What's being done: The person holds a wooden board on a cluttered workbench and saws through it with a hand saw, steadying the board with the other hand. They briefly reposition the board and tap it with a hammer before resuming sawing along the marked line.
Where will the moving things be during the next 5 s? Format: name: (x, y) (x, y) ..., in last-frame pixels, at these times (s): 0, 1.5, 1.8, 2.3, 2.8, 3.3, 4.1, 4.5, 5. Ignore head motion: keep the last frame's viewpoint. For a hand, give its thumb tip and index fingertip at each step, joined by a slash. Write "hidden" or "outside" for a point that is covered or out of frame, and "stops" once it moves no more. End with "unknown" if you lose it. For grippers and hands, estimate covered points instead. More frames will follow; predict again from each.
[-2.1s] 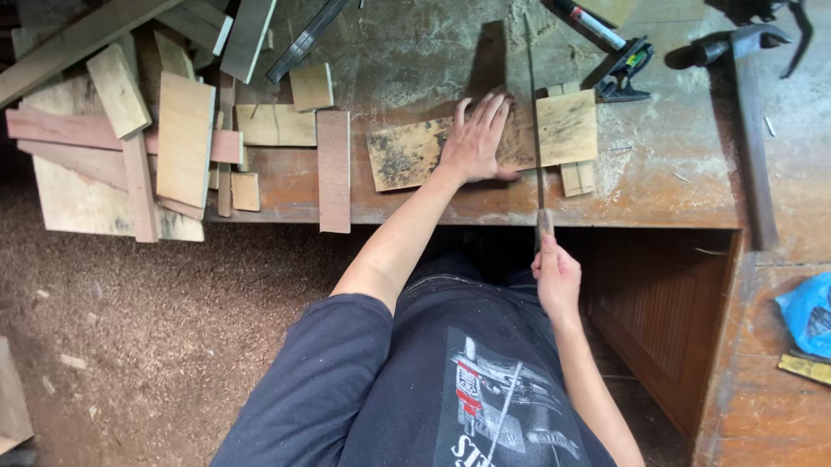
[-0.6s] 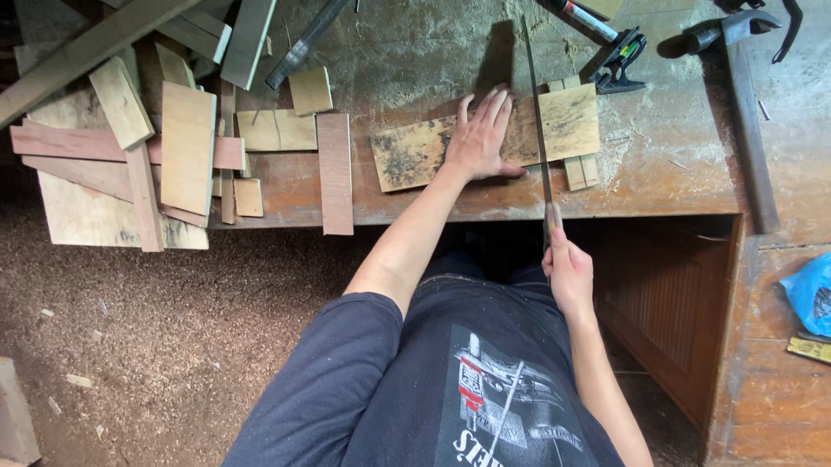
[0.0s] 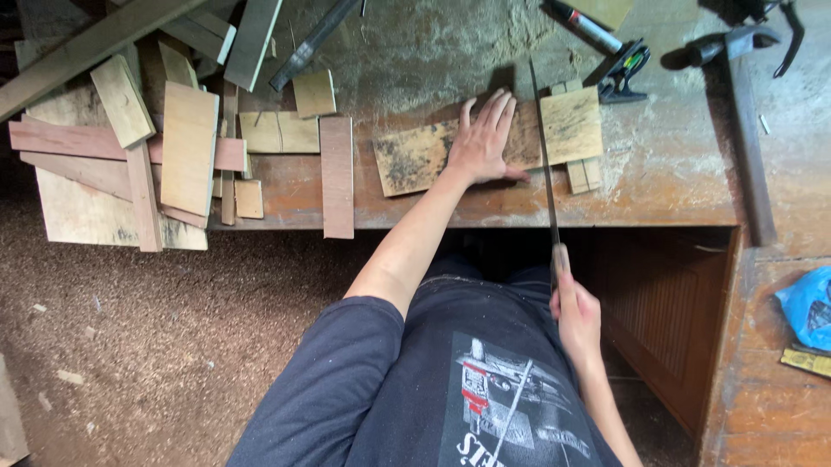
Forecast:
hand saw with wooden handle: (549, 188) (550, 180) (547, 134) (548, 161) (544, 163) (552, 187) (553, 193) (559, 192) (555, 142)
right hand: (567, 272)/(554, 302) (564, 266)/(552, 291) (564, 224)/(551, 249) (561, 256)/(550, 279) (556, 258)/(545, 280) (572, 283)/(562, 308) (573, 282)/(562, 310) (572, 291)/(561, 316) (573, 238)/(562, 266)

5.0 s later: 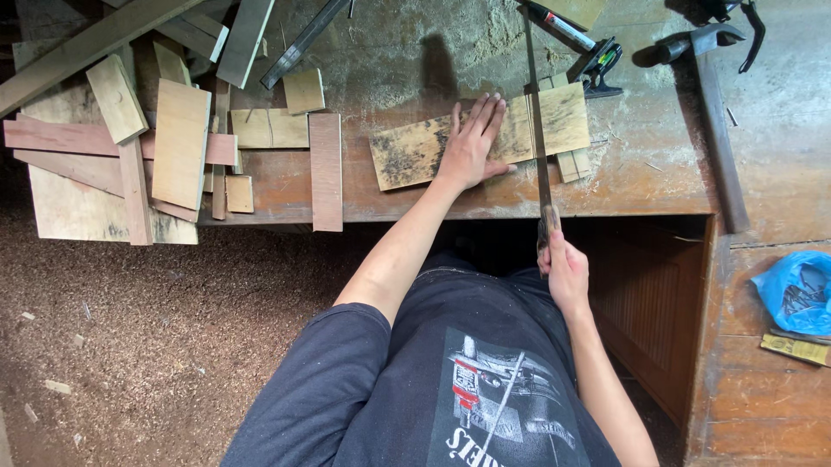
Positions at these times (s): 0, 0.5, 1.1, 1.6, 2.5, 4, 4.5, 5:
hand saw with wooden handle: (539, 140) (534, 120) (538, 163) (542, 186) (538, 128) (534, 118) stops
right hand: (557, 233)/(546, 260) (553, 191)/(544, 223) (554, 256)/(544, 283) (561, 274)/(553, 306) (560, 193)/(553, 227) (552, 182)/(544, 216) (552, 167)/(543, 204) (554, 167)/(545, 203)

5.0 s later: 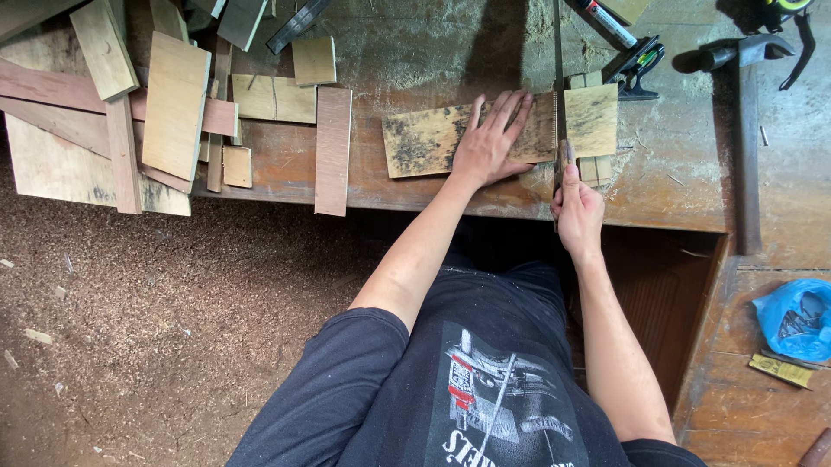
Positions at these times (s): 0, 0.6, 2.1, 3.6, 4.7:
hand saw with wooden handle: (561, 106) (558, 109) (593, 142) (576, 115) (579, 133)
stained plywood board: (501, 131) (500, 131) (505, 122) (507, 101) (507, 108)
left hand: (536, 173)/(531, 90) (531, 169)/(525, 93) (534, 158)/(542, 109) (535, 110)/(526, 99) (535, 115)/(527, 103)
right hand: (573, 168)/(558, 203) (568, 175)/(553, 211) (576, 251)/(560, 275) (572, 218)/(556, 247) (585, 235)/(565, 270)

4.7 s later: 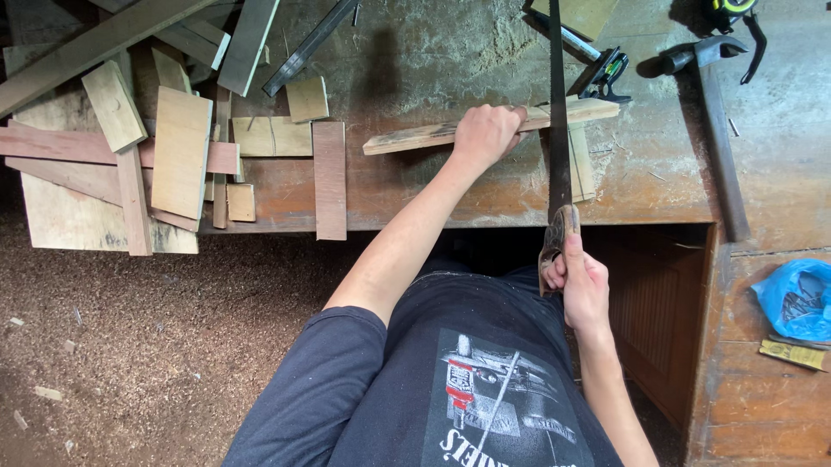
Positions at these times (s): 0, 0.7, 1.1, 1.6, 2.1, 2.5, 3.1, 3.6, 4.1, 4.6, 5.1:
hand saw with wooden handle: (558, 143) (543, 158) (539, 161) (540, 156) (541, 142) (538, 136) (538, 144) (541, 161) (537, 138) (551, 133) (553, 143)
stained plywood board: (491, 127) (487, 155) (485, 156) (485, 155) (485, 155) (485, 156) (486, 158) (486, 159) (485, 157) (490, 147) (490, 150)
left hand: (517, 131)/(509, 120) (517, 193)/(518, 138) (517, 193)/(503, 122) (515, 190)/(504, 120) (515, 189)/(505, 121) (516, 189)/(505, 124) (516, 192)/(504, 126) (518, 193)/(504, 126) (523, 197)/(502, 121) (528, 150)/(519, 104) (517, 146)/(511, 143)
right hand: (576, 237)/(561, 273) (554, 246)/(545, 275) (551, 249)/(543, 277) (553, 244)/(544, 271) (556, 225)/(547, 257) (553, 220)/(544, 250) (552, 231)/(544, 261) (556, 245)/(548, 276) (549, 225)/(542, 253) (568, 229)/(558, 256) (580, 242)/(571, 274)

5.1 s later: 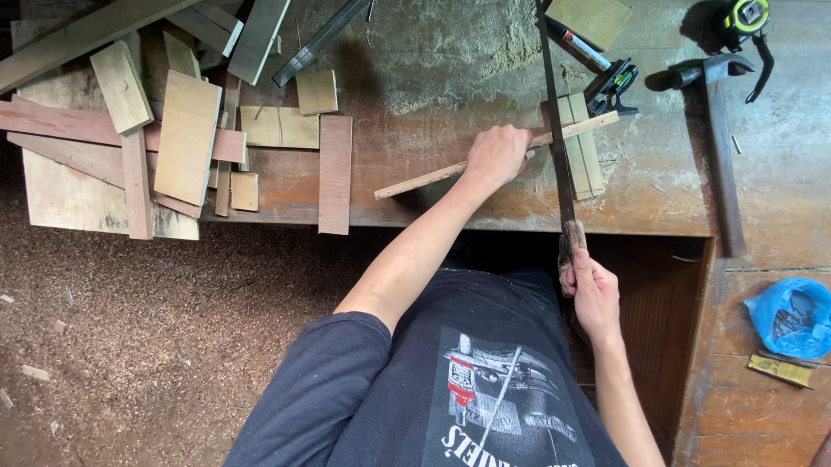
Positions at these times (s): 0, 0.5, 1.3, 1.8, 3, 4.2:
hand saw with wooden handle: (560, 153) (566, 178) (565, 173) (568, 185) (554, 111) (549, 137)
stained plywood board: (496, 156) (496, 153) (492, 148) (486, 132) (491, 143) (486, 132)
left hand: (523, 153)/(517, 149) (521, 152)/(517, 149) (518, 144)/(514, 141) (511, 131)/(504, 123) (513, 134)/(513, 132) (514, 123)/(506, 121)
right hand: (581, 252)/(570, 282) (596, 257)/(587, 293) (598, 256)/(589, 293) (602, 270)/(593, 307) (577, 182)/(568, 212) (572, 220)/(563, 252)

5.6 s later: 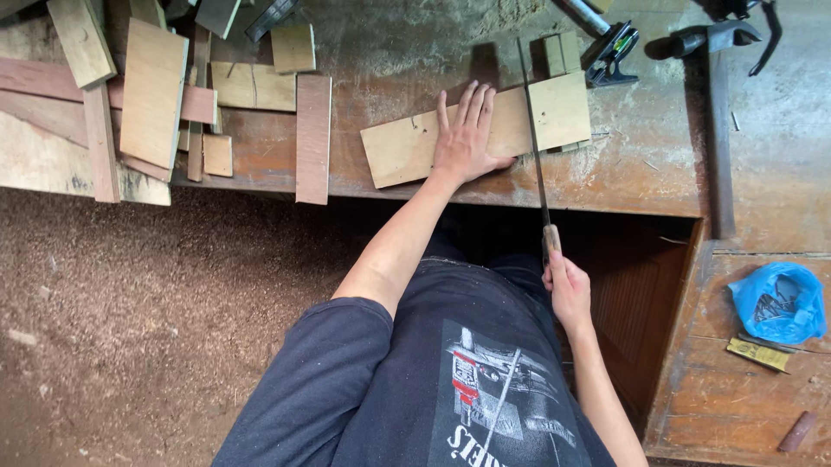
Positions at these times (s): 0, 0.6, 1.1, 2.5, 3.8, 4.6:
hand saw with wooden handle: (538, 166) (534, 137) (532, 123) (535, 169) (529, 176) (524, 159)
left hand: (512, 164)/(488, 86) (512, 168)/(488, 92) (510, 175)/(491, 100) (507, 168)/(483, 93) (503, 162)/(476, 90) (502, 157)/(470, 88)
right hand: (556, 250)/(546, 276) (554, 227)/(546, 253) (546, 209)/(539, 237) (555, 257)/(547, 281) (551, 233)/(547, 260) (549, 224)/(545, 250)

